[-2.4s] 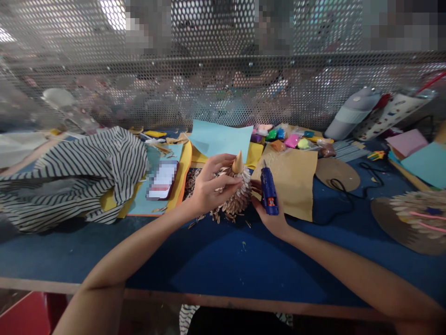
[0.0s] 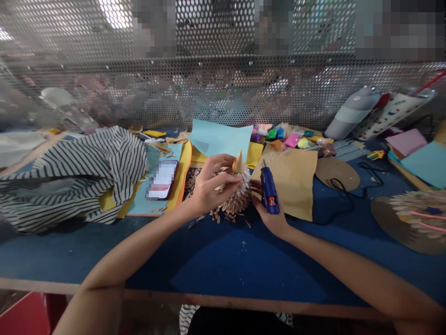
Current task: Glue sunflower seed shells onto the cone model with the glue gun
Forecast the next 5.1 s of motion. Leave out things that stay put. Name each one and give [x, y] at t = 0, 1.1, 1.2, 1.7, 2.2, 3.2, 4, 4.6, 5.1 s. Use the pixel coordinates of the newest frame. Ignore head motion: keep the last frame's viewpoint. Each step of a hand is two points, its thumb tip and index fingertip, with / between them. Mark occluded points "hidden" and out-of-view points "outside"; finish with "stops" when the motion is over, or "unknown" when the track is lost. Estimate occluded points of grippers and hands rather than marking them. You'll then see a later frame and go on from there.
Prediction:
blue hot glue gun: [269, 190] [269, 190] [269, 190] [269, 190] [269, 190] [269, 190] [269, 206] stops
left hand: [239, 181]/[242, 181] [241, 182]/[245, 179] [241, 182]/[244, 181] [242, 183]/[244, 180] [235, 184]/[238, 179] [225, 176]/[230, 176] [225, 173]/[226, 178] stops
right hand: [250, 196]/[251, 183] [250, 197]/[250, 184] [250, 197]/[250, 186] [249, 197]/[250, 186] [250, 197]/[249, 187] [250, 196]/[250, 188] [252, 207]/[261, 216] [251, 209]/[253, 215] [251, 209]/[252, 215]

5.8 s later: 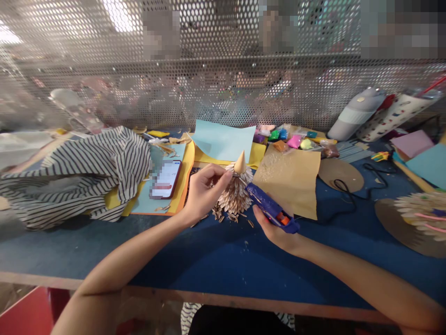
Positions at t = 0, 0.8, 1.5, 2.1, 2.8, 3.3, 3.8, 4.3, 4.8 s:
blue hot glue gun: [270, 206] [277, 205] [278, 202] [278, 202] [273, 192] [270, 192] stops
left hand: [231, 172]/[229, 180] [234, 183]/[236, 183] [233, 187]/[249, 193] [231, 186]/[245, 189] [236, 183]/[238, 183] [236, 183]/[240, 184] [236, 183]/[241, 180] stops
right hand: [252, 207]/[259, 215] [257, 205]/[265, 220] [259, 201]/[261, 209] [259, 201]/[262, 208] [254, 195]/[256, 188] [249, 196]/[255, 191] [248, 198]/[253, 186] [247, 198]/[254, 189] [247, 197]/[255, 192]

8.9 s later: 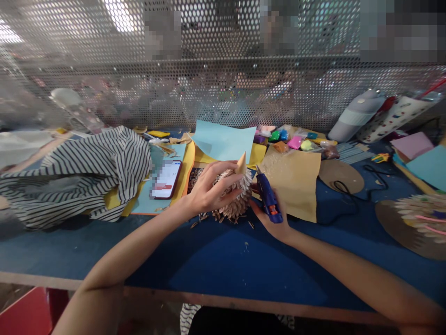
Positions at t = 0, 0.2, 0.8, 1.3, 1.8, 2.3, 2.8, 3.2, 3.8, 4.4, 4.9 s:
blue hot glue gun: [269, 197] [269, 197] [276, 195] [276, 195] [276, 196] [276, 197] [275, 197] [274, 196] [280, 188] [278, 185] [274, 186]
left hand: [240, 188]/[243, 176] [240, 187]/[244, 175] [236, 187]/[246, 182] [236, 188]/[245, 183] [236, 188]/[244, 183] [236, 188]/[245, 184] [235, 188]/[245, 184] [236, 189]/[244, 184] [248, 160]/[244, 159] [235, 157]/[234, 155] [233, 181]/[239, 175]
right hand: [249, 202]/[255, 190] [250, 202]/[255, 189] [254, 197]/[256, 184] [253, 199]/[255, 185] [254, 199]/[256, 187] [254, 199]/[256, 186] [254, 200]/[255, 187] [254, 200]/[256, 186] [262, 190]/[259, 184] [262, 187]/[259, 183] [257, 188]/[254, 186]

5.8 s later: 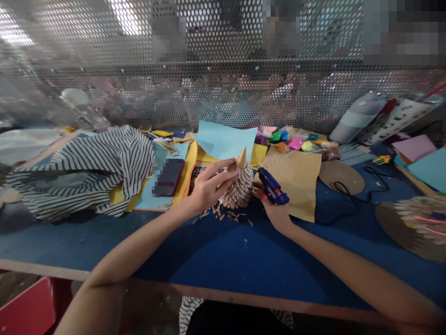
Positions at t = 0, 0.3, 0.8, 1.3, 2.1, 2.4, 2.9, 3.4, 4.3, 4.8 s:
left hand: [233, 177]/[241, 173] [233, 177]/[240, 174] [234, 178]/[240, 174] [248, 168]/[242, 155] [246, 157]/[245, 157] [244, 157]/[247, 154] [244, 158]/[249, 157] [246, 166]/[249, 153] [243, 164]/[248, 159] [244, 161]/[249, 153]

